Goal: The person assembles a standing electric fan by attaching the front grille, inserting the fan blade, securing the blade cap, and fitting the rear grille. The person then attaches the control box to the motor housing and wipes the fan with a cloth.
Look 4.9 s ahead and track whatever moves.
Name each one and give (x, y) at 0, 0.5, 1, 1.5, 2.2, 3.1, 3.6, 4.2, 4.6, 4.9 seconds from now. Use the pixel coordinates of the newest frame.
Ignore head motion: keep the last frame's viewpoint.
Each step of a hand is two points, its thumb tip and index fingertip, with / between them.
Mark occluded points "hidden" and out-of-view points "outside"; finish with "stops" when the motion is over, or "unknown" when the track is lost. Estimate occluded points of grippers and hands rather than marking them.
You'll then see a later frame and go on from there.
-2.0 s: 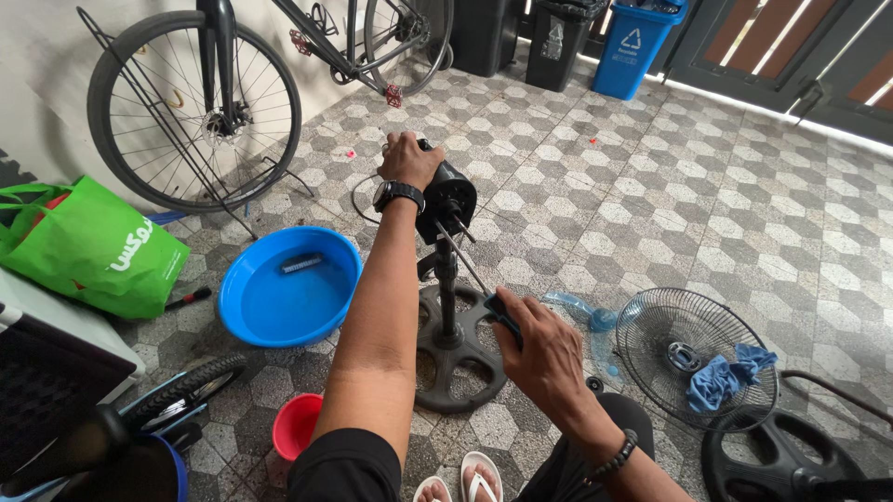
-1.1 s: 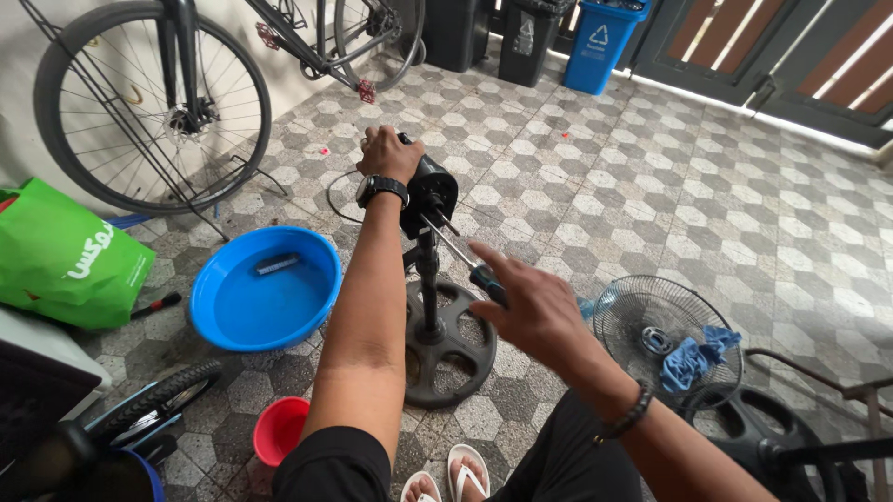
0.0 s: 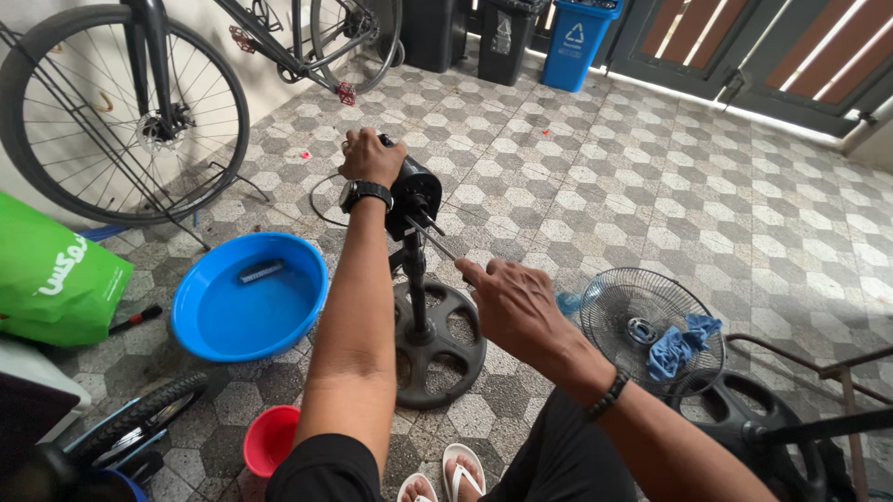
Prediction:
screwdriver with black and blue handle: (458, 262) (512, 251) (489, 262) (491, 265) (489, 267) (487, 271) (487, 272) (491, 260) (591, 308) (603, 472)
left hand: (400, 147)/(378, 142) (401, 148)/(378, 141) (400, 149)/(377, 137) (402, 149)/(378, 137) (400, 148)/(377, 136) (401, 148)/(377, 137) (403, 149)/(378, 135) (402, 153)/(378, 138) (335, 200)/(324, 199) (393, 297)/(381, 298)
right hand: (484, 290)/(464, 265) (526, 269)/(524, 257) (505, 277)/(503, 259) (504, 280)/(503, 259) (498, 284)/(499, 258) (500, 286)/(499, 265) (502, 287)/(501, 265) (502, 271)/(498, 266) (598, 323)/(598, 310) (608, 457)/(608, 450)

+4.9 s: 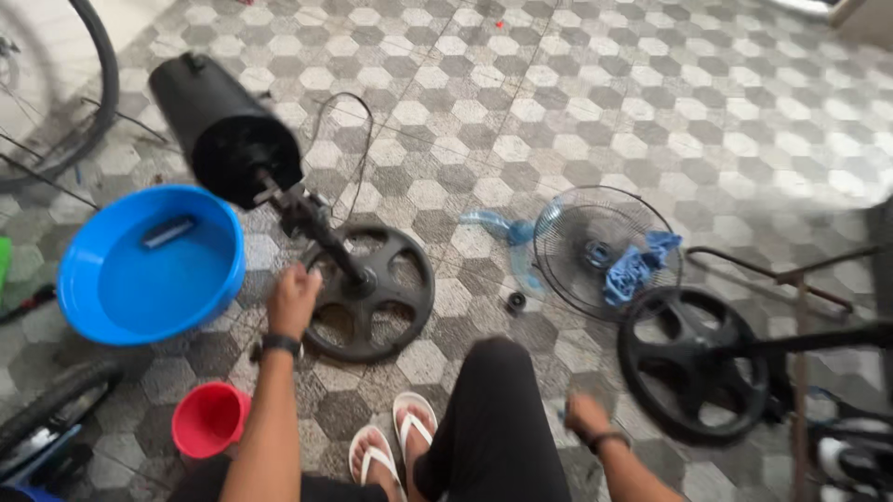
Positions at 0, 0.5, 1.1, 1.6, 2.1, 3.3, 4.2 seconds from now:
screwdriver with black and blue handle: (564, 413) (533, 424) (523, 455) (514, 483) (514, 483) (514, 483) hidden
black wire rear fan grille: (604, 252) (604, 252) (626, 258) (607, 223) (579, 279) (563, 292) (563, 292)
wire front fan grille with blue badge: hidden hidden (632, 232) (613, 198) (591, 259) (559, 295) (559, 295)
left hand: (317, 275)/(306, 275) (382, 369)/(372, 361) (355, 358)/(348, 346) (392, 320)/(388, 309) (401, 321)/(398, 312) (381, 368)/(376, 365) (363, 370)/(360, 365)
right hand: (565, 414)/(566, 406) (547, 405)/(548, 405) (606, 303)/(600, 315) (574, 278)/(584, 265) (523, 338)/(523, 336) (602, 384)/(598, 398) (608, 320)/(608, 327)

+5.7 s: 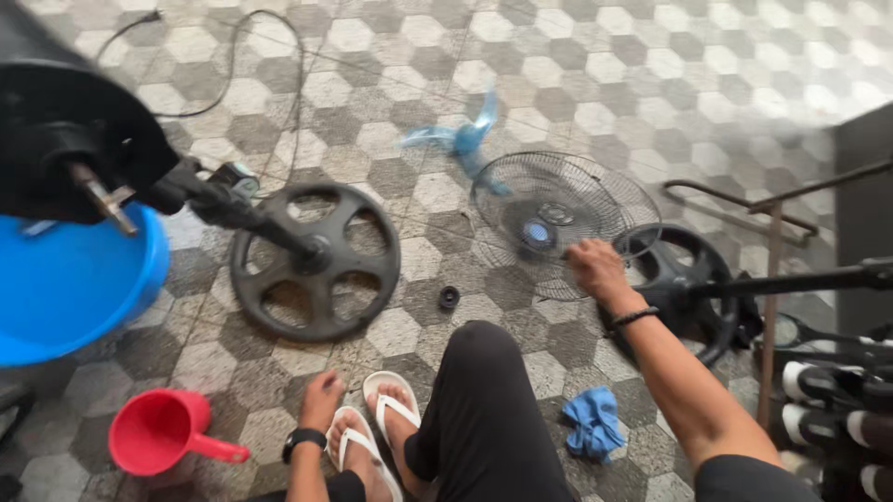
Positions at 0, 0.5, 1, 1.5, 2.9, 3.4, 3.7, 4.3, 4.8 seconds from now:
black wire rear fan grille: (555, 212) (576, 231) (593, 263) (595, 246) hidden outside (18, 414) outside outside
wire front fan grille with blue badge: (537, 233) (564, 240) (570, 268) stops
left hand: (346, 373)/(340, 363) (351, 375)/(348, 366) (339, 372)/(335, 365) (331, 350)/(323, 342) (207, 472)/(259, 458) outside outside outside outside
right hand: (572, 257)/(571, 258) (612, 294)/(606, 289) (622, 333)/(618, 329) (653, 235)/(661, 238) unknown

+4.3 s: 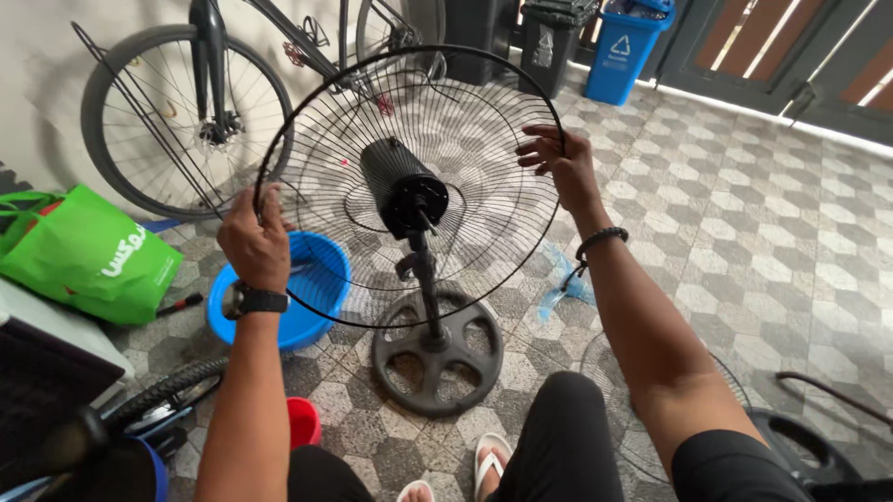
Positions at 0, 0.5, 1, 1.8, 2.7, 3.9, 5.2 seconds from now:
black wire rear fan grille: (413, 195) (414, 189) (407, 190) (394, 163) (422, 182) (403, 142) (406, 155)
black plastic locking ring nut: hidden hidden hidden hidden (568, 444) (575, 305) (416, 176)
left hand: (271, 187)/(274, 190) (275, 178)/(269, 191) (290, 213)/(251, 198) (436, 228)/(425, 205) (392, 197)/(383, 187) (426, 195)/(408, 170) (395, 175)/(394, 177)
right hand: (540, 142)/(528, 133) (533, 150)/(523, 141) (533, 150)/(527, 142) (485, 237)/(478, 227) (568, 430)/(582, 423) (576, 299)/(573, 289) (424, 184)/(419, 167)

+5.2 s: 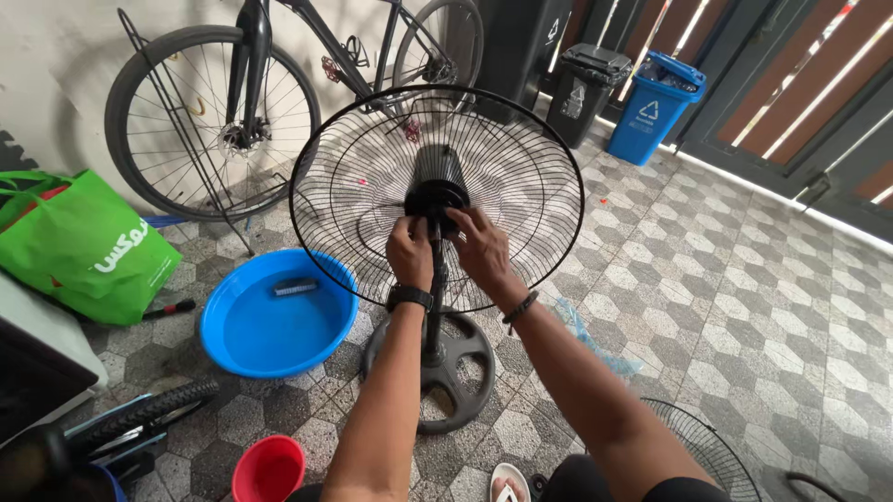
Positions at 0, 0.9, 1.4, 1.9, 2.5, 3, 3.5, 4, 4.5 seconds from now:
left hand: (422, 216)/(421, 217) (431, 213)/(420, 223) (426, 214)/(417, 224) (432, 215)/(417, 224) (435, 213)/(416, 219) (431, 213)/(419, 215) (303, 222)/(294, 234) (312, 226)/(306, 243) (315, 229)/(312, 245)
right hand: (450, 229)/(448, 212) (452, 258)/(450, 240) (449, 253)/(464, 225) (453, 228)/(460, 217) (451, 243)/(450, 208) (449, 229)/(441, 202) (437, 237)/(444, 208) (442, 228)/(457, 208) (437, 235)/(455, 204)

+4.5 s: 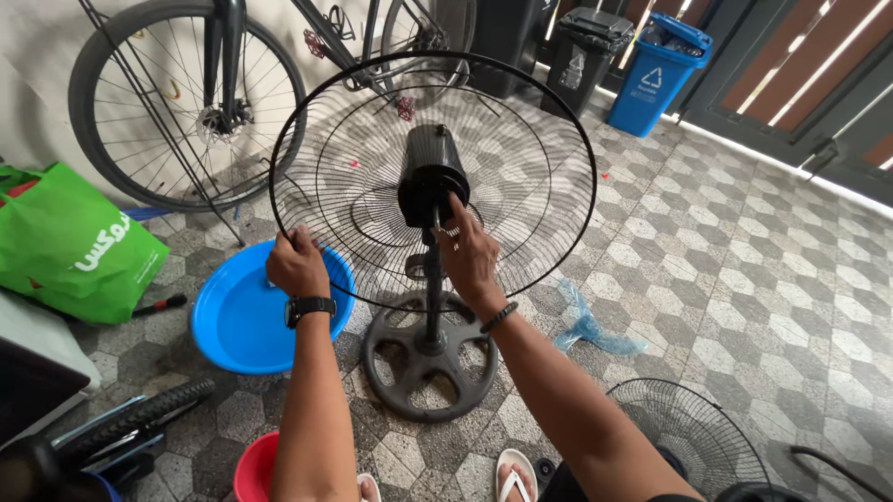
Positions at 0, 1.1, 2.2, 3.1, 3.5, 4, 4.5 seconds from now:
black wire rear fan grille: (433, 184) (437, 190) (437, 222) (442, 231) (441, 222) (442, 231) (446, 235)
black plastic locking ring nut: (438, 201) (451, 207) (451, 207) (454, 250) (449, 240) (441, 243) (452, 247)
left hand: (305, 225)/(302, 242) (302, 217)/(320, 224) (285, 272)/(302, 275) (291, 243)/(306, 245) (290, 242)/(304, 248) (290, 243)/(302, 247) (297, 249)/(310, 252)
right hand: (435, 227)/(453, 194) (464, 343)/(464, 348) (427, 306)/(443, 273) (434, 263)/(461, 235) (451, 283)/(470, 255) (450, 290)/(449, 292) (453, 292)/(469, 260)

